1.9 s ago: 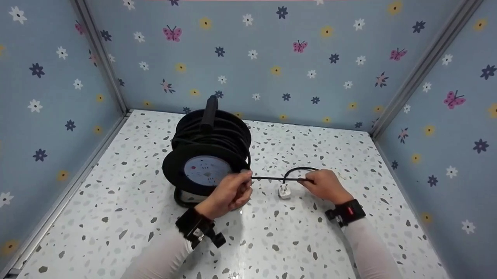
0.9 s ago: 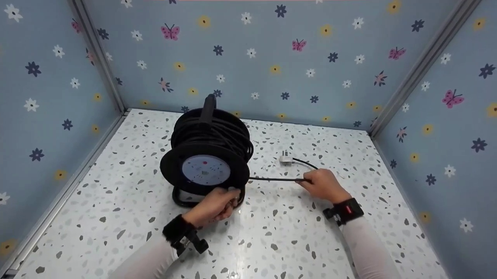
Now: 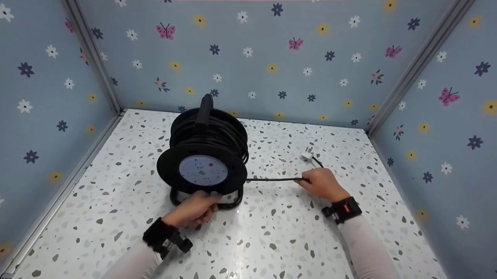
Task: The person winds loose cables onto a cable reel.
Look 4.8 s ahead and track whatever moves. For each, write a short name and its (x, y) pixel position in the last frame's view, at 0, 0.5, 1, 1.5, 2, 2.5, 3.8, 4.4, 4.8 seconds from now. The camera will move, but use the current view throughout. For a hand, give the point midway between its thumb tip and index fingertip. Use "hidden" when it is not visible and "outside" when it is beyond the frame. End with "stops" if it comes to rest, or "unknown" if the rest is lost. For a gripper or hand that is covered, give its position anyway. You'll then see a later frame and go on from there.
black cable with white plug: (284, 179) (282, 178) (284, 181) (281, 182) (278, 185) (276, 187) (266, 189) (252, 190) (246, 190)
left hand: (215, 201) (207, 201) (197, 200) (190, 198) (184, 196) (178, 193) (161, 170) (177, 157) (193, 155)
right hand: (296, 180) (304, 178) (309, 178) (306, 181) (300, 186) (297, 188) (275, 191) (253, 193) (242, 192)

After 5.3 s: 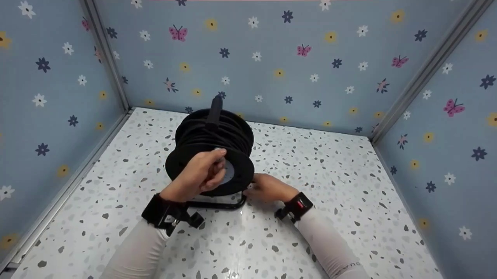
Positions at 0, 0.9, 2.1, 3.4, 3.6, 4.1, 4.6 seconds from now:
black cable with white plug: (249, 187) hidden hidden hidden hidden hidden (170, 145)
left hand: (216, 157) (222, 159) (230, 163) (237, 195) (233, 197) (218, 201) (200, 198)
right hand: (239, 185) (238, 186) (242, 167) stops

